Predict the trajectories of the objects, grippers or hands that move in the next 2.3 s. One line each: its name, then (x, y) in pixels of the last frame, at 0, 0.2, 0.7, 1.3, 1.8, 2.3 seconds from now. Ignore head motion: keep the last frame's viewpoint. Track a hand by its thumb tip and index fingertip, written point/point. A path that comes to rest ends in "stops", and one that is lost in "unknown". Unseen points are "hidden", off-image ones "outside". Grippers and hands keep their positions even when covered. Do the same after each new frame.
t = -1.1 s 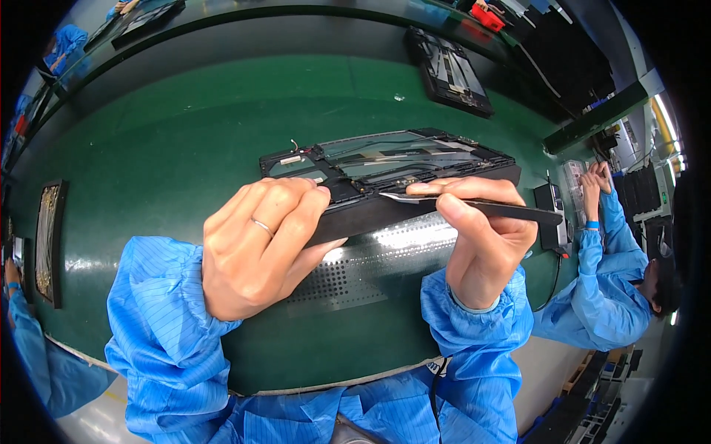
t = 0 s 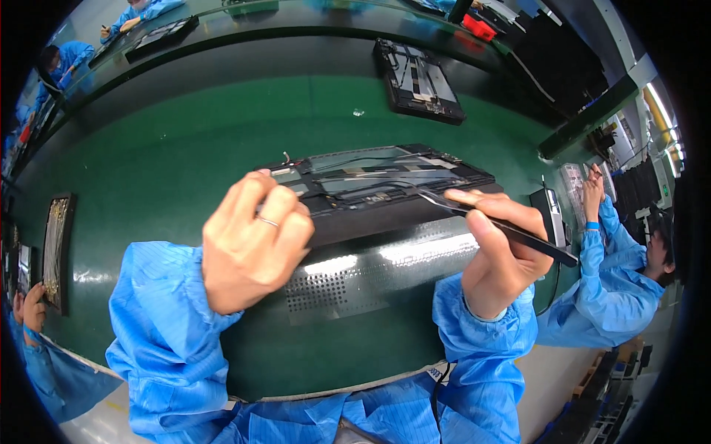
open black electronic device assembly: (378, 191) (329, 157) (250, 64) (250, 90) stops
black tweezers: (502, 226) (515, 232) (479, 221) (430, 223) (391, 246) (393, 245)
left hand: (284, 244)/(297, 206) (228, 215)/(229, 178) (241, 97)/(247, 85) (300, 208)/(303, 187) (306, 281)/(324, 251) unknown
right hand: (471, 221)/(486, 204) (489, 225)/(501, 213) (456, 217)/(461, 211) (410, 224)/(413, 216) (362, 252)/(361, 244) (369, 251)/(367, 244)

